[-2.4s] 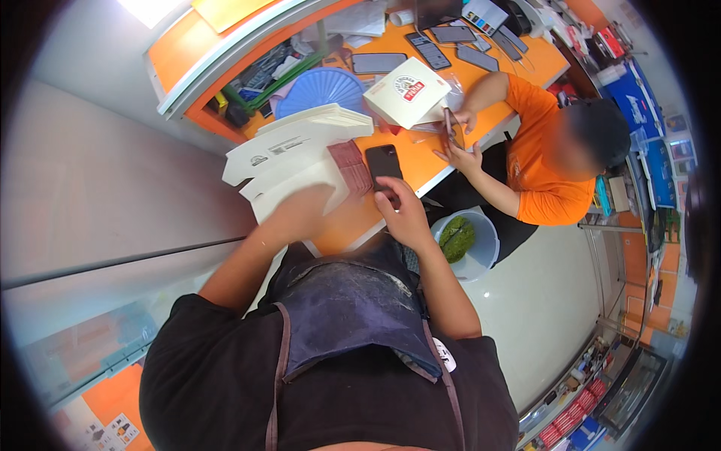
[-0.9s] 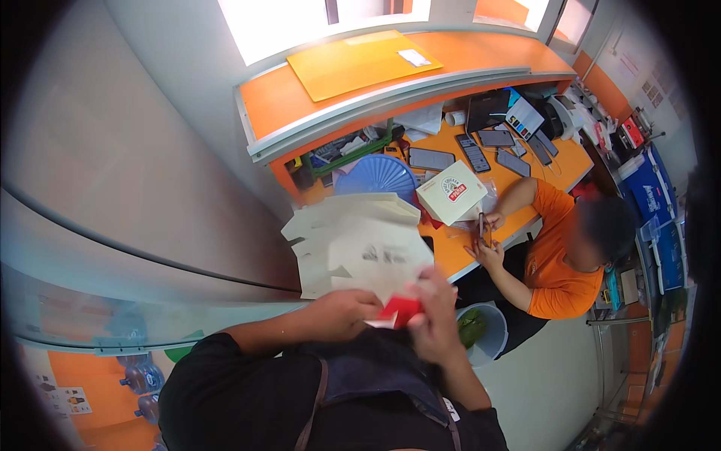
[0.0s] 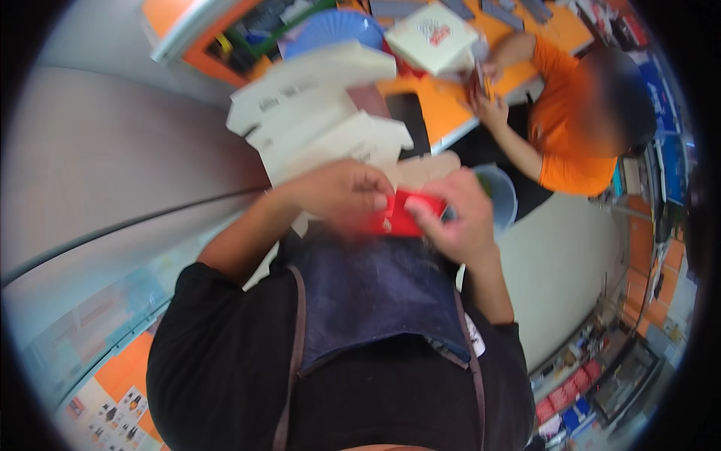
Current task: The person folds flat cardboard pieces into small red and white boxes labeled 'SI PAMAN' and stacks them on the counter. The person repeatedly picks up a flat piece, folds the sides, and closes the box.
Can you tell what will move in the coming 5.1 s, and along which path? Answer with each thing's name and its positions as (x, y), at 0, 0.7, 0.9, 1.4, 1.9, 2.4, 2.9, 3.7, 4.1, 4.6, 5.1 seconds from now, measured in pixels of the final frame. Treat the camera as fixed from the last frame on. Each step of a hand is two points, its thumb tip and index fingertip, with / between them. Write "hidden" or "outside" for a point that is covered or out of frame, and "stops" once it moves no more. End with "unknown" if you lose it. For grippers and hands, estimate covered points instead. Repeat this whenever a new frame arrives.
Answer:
red and white SI PAMAN cardboard box: (370, 175) (377, 176) (377, 174) (389, 170) (393, 171) (395, 174) (394, 160) (410, 159) (413, 189) (409, 198) (398, 219)
left hand: (382, 203)/(382, 205) (397, 216)/(401, 210) (393, 210)/(398, 204) (383, 204)/(391, 183) (362, 196)/(363, 189) (365, 194)/(374, 184) (381, 207)/(406, 183) (363, 190)/(373, 156) (356, 214)/(365, 173) (349, 134)/(363, 120) (355, 160)/(372, 122)
right hand: (409, 209)/(419, 194) (419, 219)/(427, 211) (420, 215)/(426, 203) (426, 215)/(425, 200) (443, 191)/(444, 180) (430, 198)/(430, 186) (406, 211)/(406, 198) (521, 159)/(509, 143) (479, 184)/(459, 158) (455, 156)/(445, 143) (434, 175)/(444, 142)

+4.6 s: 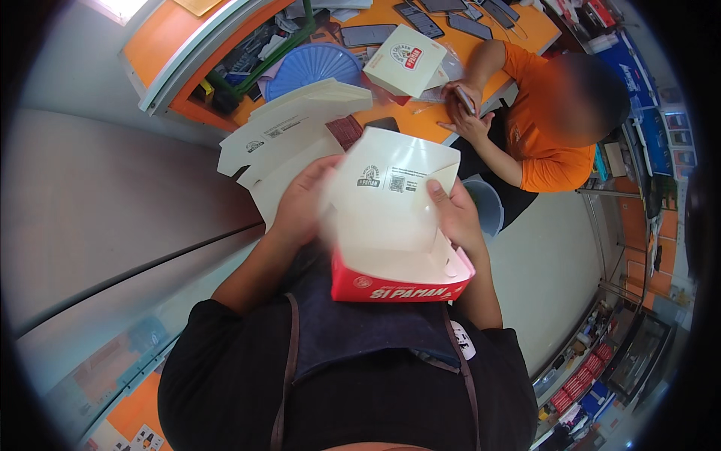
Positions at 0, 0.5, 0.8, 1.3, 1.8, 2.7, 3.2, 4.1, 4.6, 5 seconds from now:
red and white SI PAMAN cardboard box: (394, 225) (385, 245) (389, 157) (342, 136) (337, 135) (392, 128) (394, 168) (386, 136) (413, 55) (389, 59)
left hand: (332, 172)/(344, 156) (340, 194)/(354, 155) (305, 169)/(354, 142) (283, 135)/(323, 118) (293, 124)/(333, 111) (289, 133)/(303, 116) (336, 181)/(338, 141) (353, 171)/(343, 137) (359, 165)/(360, 137) (319, 202)/(319, 193)
right hand: (434, 180)/(425, 167) (416, 201)/(423, 167) (443, 168)/(470, 142) (400, 182)/(411, 157) (365, 193)/(377, 172) (434, 167)/(443, 141) (465, 173)/(439, 159) (448, 160)/(436, 137) (421, 66)/(450, 61) (409, 109)/(432, 103)

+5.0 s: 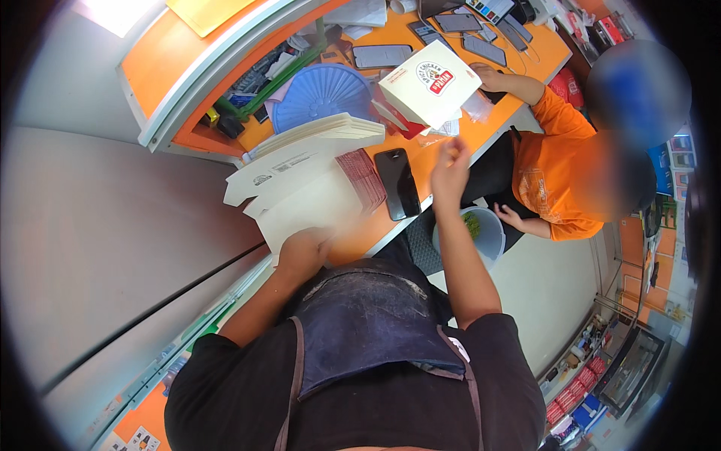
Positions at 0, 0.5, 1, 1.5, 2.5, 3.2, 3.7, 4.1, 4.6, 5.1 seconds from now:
black smartphone: (398, 183) (391, 172) (418, 167) stops
left hand: (331, 242)/(330, 231) (326, 248)/(326, 234) (319, 247)/(317, 238) (321, 241)/(321, 232) (315, 237)/(319, 227) (315, 236)/(318, 226) (314, 236)/(317, 225) stops
right hand: (432, 146)/(453, 137) (384, 202)/(413, 171) (372, 205)/(380, 179) (421, 186)/(428, 172) (426, 157)/(437, 136) (426, 172)/(436, 137) (421, 162)/(436, 133) (428, 171)/(435, 135) (428, 171)/(434, 135) (424, 163)/(435, 134)

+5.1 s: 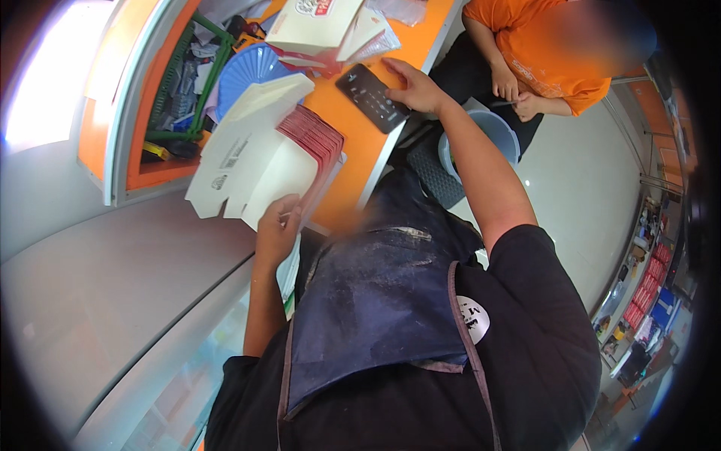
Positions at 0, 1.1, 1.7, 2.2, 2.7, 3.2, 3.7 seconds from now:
red and white SI PAMAN cardboard box: (261, 163) (261, 163) (261, 163) (261, 163) (250, 168) (218, 178) (245, 230)
left hand: (298, 208)/(295, 198) (297, 217)/(287, 190) (297, 226)/(287, 195) (299, 221)/(302, 191) (291, 205)/(288, 186) (252, 210)/(240, 197) (296, 281)/(307, 255)
right hand: (384, 92)/(382, 59) (393, 101)/(383, 64) (420, 75)/(408, 82) (427, 70)/(414, 76) (309, 195)/(295, 191) (306, 187)/(305, 180) (357, 287)/(312, 206)

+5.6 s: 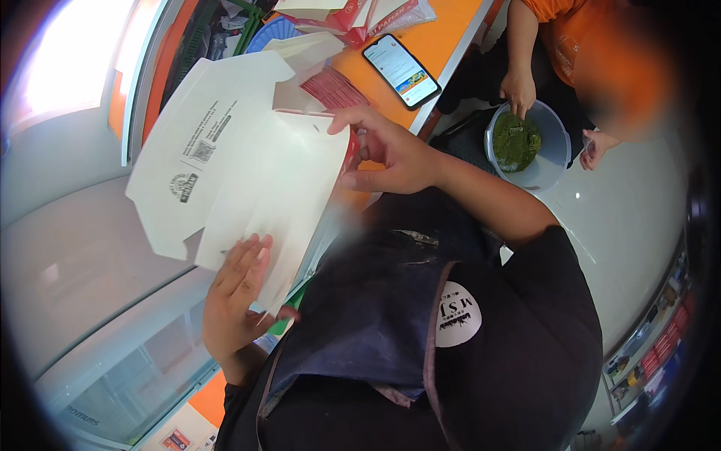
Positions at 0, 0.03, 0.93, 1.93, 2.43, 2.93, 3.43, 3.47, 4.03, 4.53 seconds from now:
red and white SI PAMAN cardboard box: (248, 175) (242, 179) (279, 199) (281, 185) (282, 186) (280, 180) (280, 179) (280, 179) (275, 190) (268, 194)
left hand: (300, 306)/(274, 246) (291, 297)/(269, 245) (304, 247)/(311, 231) (297, 206)/(305, 206) (304, 201)/(312, 197) (303, 205)/(310, 194) (309, 204)/(310, 196) (309, 205)/(311, 197) (284, 242)/(276, 225) (277, 234)/(263, 226)
right hand: (347, 187)/(325, 138) (343, 184)/(319, 131) (391, 80)/(396, 64) (325, 210)/(319, 201) (306, 191)/(299, 187) (299, 186)/(294, 182) (307, 199)/(305, 203) (307, 200)/(305, 203) (310, 185)/(310, 181) (298, 216)/(300, 213)

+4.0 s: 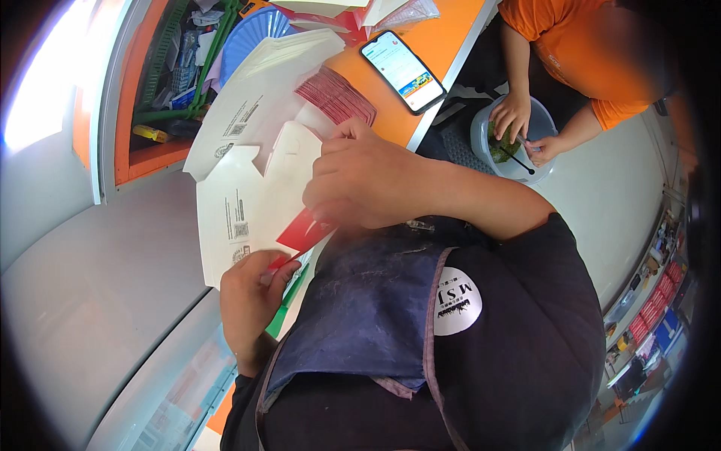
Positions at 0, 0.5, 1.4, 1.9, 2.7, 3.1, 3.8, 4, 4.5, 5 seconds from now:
red and white SI PAMAN cardboard box: (268, 209) (261, 214) (255, 215) (240, 233) (309, 239) (306, 243) (227, 228) (220, 245) (206, 236) (192, 214)
left hand: (294, 271)/(283, 253) (284, 263)/(269, 256) (269, 272)/(250, 251) (180, 290)/(192, 249) (263, 223)/(270, 198) (272, 245)/(250, 185) (225, 274)/(221, 200) (208, 276)/(200, 210) (181, 271)/(194, 209) (214, 288)/(163, 247)
right hand: (324, 213)/(323, 207) (308, 243)/(310, 240) (273, 273)/(267, 263) (260, 330)/(266, 324) (340, 173)/(305, 172) (330, 186)/(304, 151) (296, 254)/(251, 245) (305, 294)/(256, 293) (296, 235)/(276, 223) (296, 265)/(271, 248)

